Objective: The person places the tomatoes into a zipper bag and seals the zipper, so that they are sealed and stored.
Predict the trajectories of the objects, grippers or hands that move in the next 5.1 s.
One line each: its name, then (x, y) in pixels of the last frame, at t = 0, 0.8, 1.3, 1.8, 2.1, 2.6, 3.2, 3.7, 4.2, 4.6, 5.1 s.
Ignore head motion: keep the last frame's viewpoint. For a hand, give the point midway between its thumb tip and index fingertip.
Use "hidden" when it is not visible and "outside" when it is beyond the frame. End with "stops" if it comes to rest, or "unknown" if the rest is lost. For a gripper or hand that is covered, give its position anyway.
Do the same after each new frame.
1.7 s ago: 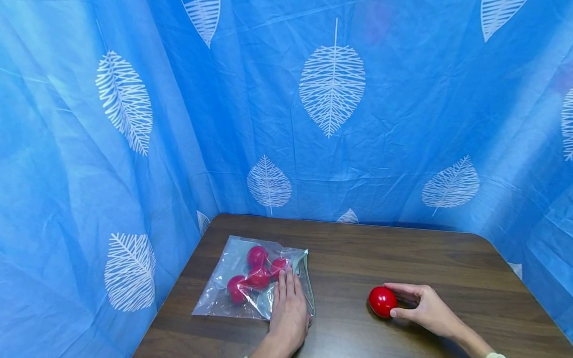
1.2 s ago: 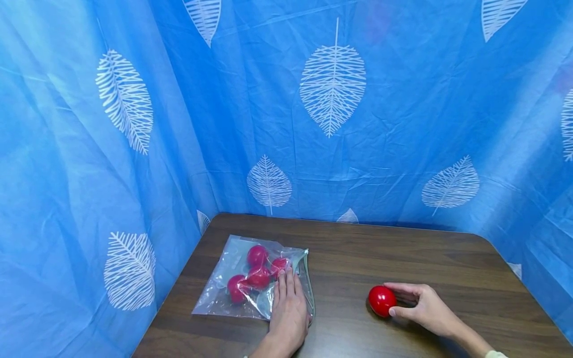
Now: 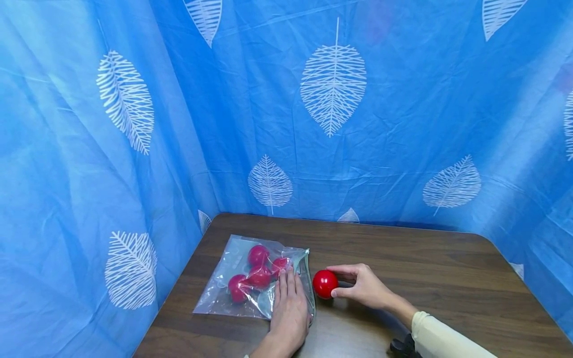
red tomato: (325, 284) (307, 284) (303, 279) (301, 276) (300, 276) (298, 275) (275, 273) stops
left hand: (306, 301) (305, 299) (305, 299) (306, 298) (306, 299) (307, 297) (305, 297) (307, 293) (312, 283) (295, 262) (285, 241)
right hand: (331, 283) (310, 282) (304, 280) (300, 276) (302, 276) (296, 278) (290, 278) (307, 269) (324, 273) (335, 289) (320, 329)

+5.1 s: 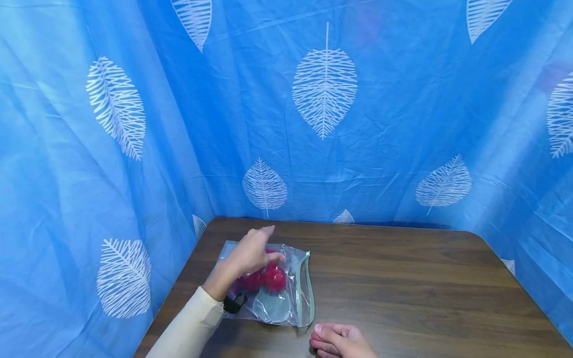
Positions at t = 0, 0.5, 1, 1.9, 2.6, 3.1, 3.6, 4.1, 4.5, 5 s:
red tomato: (275, 279) (275, 279) (275, 279) (279, 287) (293, 292) stops
clear zipper bag with green edge: (258, 284) (258, 284) (261, 283) (266, 304) (277, 306) (280, 305) stops
left hand: (281, 243) (285, 243) (284, 248) (274, 266) (280, 262) (284, 255) (288, 253) (290, 246) stops
right hand: (316, 331) (289, 337) (290, 325) (315, 316) (338, 317) (336, 280) (313, 249) (299, 241) stops

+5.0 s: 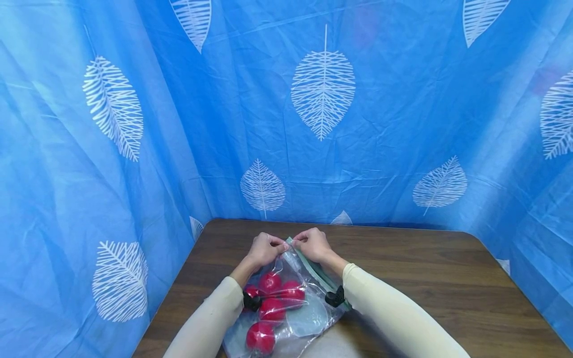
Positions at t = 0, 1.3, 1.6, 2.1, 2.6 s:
right hand: (295, 244) (299, 255) (302, 258) (313, 269) (333, 282)

